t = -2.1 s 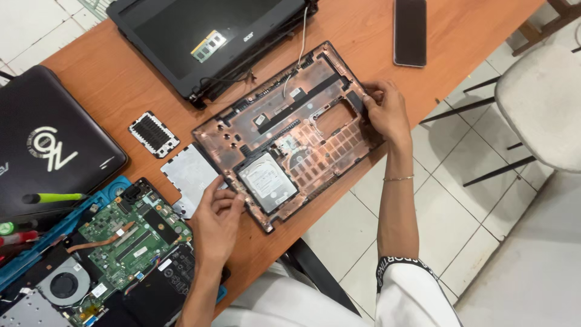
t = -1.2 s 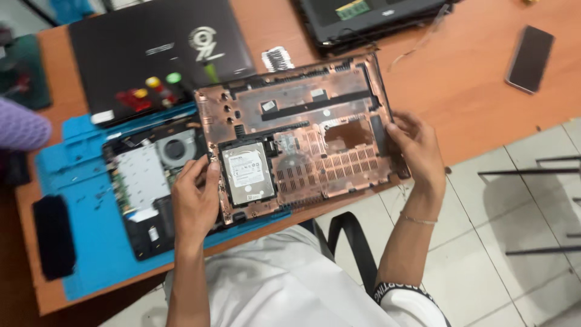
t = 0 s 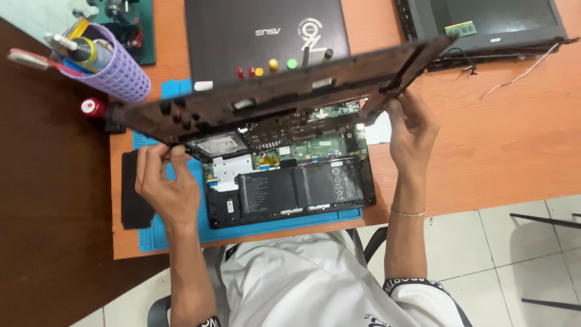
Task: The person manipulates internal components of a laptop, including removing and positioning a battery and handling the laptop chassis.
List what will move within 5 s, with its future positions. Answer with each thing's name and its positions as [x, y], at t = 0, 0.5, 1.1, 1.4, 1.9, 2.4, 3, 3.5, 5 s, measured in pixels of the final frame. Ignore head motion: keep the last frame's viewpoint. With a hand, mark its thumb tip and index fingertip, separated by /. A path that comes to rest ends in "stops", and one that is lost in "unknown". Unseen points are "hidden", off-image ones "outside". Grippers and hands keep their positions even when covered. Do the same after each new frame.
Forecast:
laptop bottom cover with copper-coloured lining: [283, 104] [296, 149] [300, 171] [298, 169] [295, 171] [295, 169] [297, 106] [368, 137] [409, 145]
left hand: [179, 142]/[177, 147] [199, 150]/[180, 136] [199, 165]/[187, 151] [204, 170]/[186, 153] [206, 177]/[194, 158] [184, 173]/[178, 153] [218, 149]/[211, 138] [339, 148]/[335, 158] [443, 163]/[419, 130]
right hand: [392, 103]/[395, 83] [428, 126]/[398, 85] [425, 140]/[388, 109] [399, 143]/[374, 117] [375, 155]/[372, 121] [433, 152]/[396, 114] [441, 133]/[449, 94] [567, 160]/[523, 138] outside

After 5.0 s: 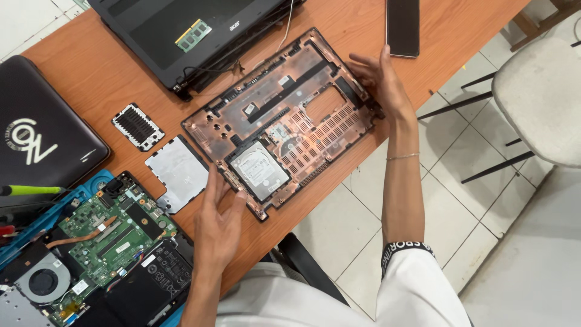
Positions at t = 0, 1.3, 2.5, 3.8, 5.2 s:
laptop bottom cover with copper-coloured lining: [283, 123] [278, 111] stops
left hand: [242, 192]/[210, 168] [93, 259]/[81, 235] outside outside outside
right hand: [386, 44]/[349, 52] [216, 144]/[205, 122] outside outside [55, 307]/[14, 290]

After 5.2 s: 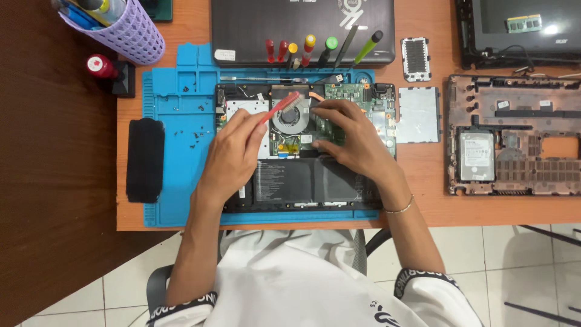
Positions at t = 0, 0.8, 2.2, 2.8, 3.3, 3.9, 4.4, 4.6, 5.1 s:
pink toothbrush: [273, 111] [266, 130] [272, 115] [271, 114] [267, 112] [261, 120] [259, 125] [259, 125] [262, 117]
left hand: [264, 124]/[268, 114] [261, 148]/[258, 138] [249, 123]/[259, 110] [251, 122]/[257, 113] [243, 120]/[253, 111] [239, 128]/[247, 119] [238, 134]/[244, 124] [241, 134]/[243, 127] [245, 126]/[248, 118]
right hand: [315, 147]/[312, 111] [323, 144]/[319, 113] [307, 149]/[298, 116] [306, 149]/[298, 117] [306, 148]/[297, 116] [305, 147]/[297, 116] [306, 146]/[297, 117] [306, 148]/[298, 117] [306, 148]/[300, 121]

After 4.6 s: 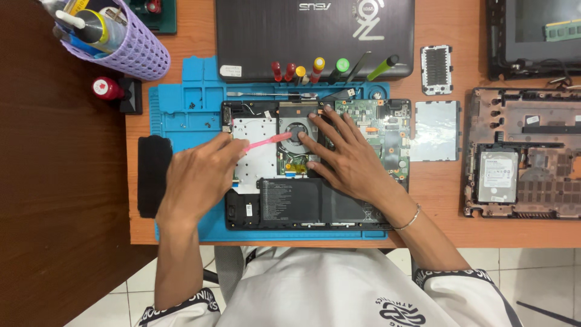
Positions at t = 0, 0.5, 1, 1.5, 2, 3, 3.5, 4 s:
pink toothbrush: [260, 144] [263, 136] [267, 134] [267, 134] [276, 135] [259, 134] stops
left hand: [239, 155]/[242, 148] [244, 147]/[247, 138] [248, 144]/[250, 137] [245, 142]/[252, 134] [257, 142]/[261, 135] [240, 146]/[245, 136] [245, 142]/[249, 133] [234, 141]/[245, 131]
right hand: [308, 167]/[300, 134] [309, 167]/[302, 139] [310, 166]/[305, 140] [309, 166]/[304, 140] [311, 165]/[306, 141] [293, 176]/[296, 146] stops

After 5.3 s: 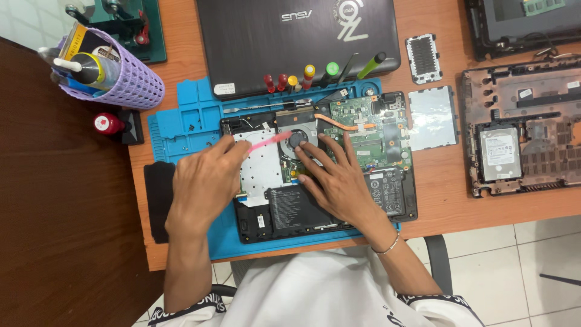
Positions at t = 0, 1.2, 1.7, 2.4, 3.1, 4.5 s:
pink toothbrush: [261, 144] [265, 142] [268, 142] [261, 157] [265, 161] [260, 154]
left hand: [237, 158]/[246, 146] [250, 152]/[252, 142] [251, 152]/[255, 142] [240, 169]/[247, 159] [239, 177]/[250, 164] [236, 166]/[243, 158]
right hand: [300, 179]/[298, 151] [303, 175]/[304, 146] [304, 176]/[304, 147] [303, 176]/[304, 145] [304, 175]/[303, 145] [315, 169]/[302, 144]

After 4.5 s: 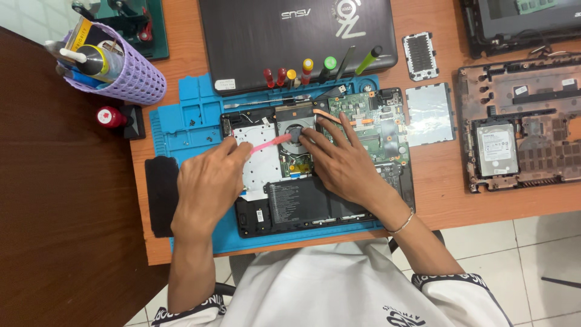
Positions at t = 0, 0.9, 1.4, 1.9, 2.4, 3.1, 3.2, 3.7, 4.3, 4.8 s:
pink toothbrush: [261, 146] [266, 139] [264, 149] [263, 154] [269, 140] [274, 137] [274, 137] [269, 135] [262, 144] [265, 140]
left hand: [239, 158]/[245, 151] [250, 148]/[253, 142] [249, 160]/[250, 152] [248, 165]/[247, 158] [252, 153]/[254, 146] [252, 149]/[261, 138] [253, 147]/[261, 137] [243, 148]/[255, 136] [243, 155]/[245, 150] [244, 156]/[247, 147]

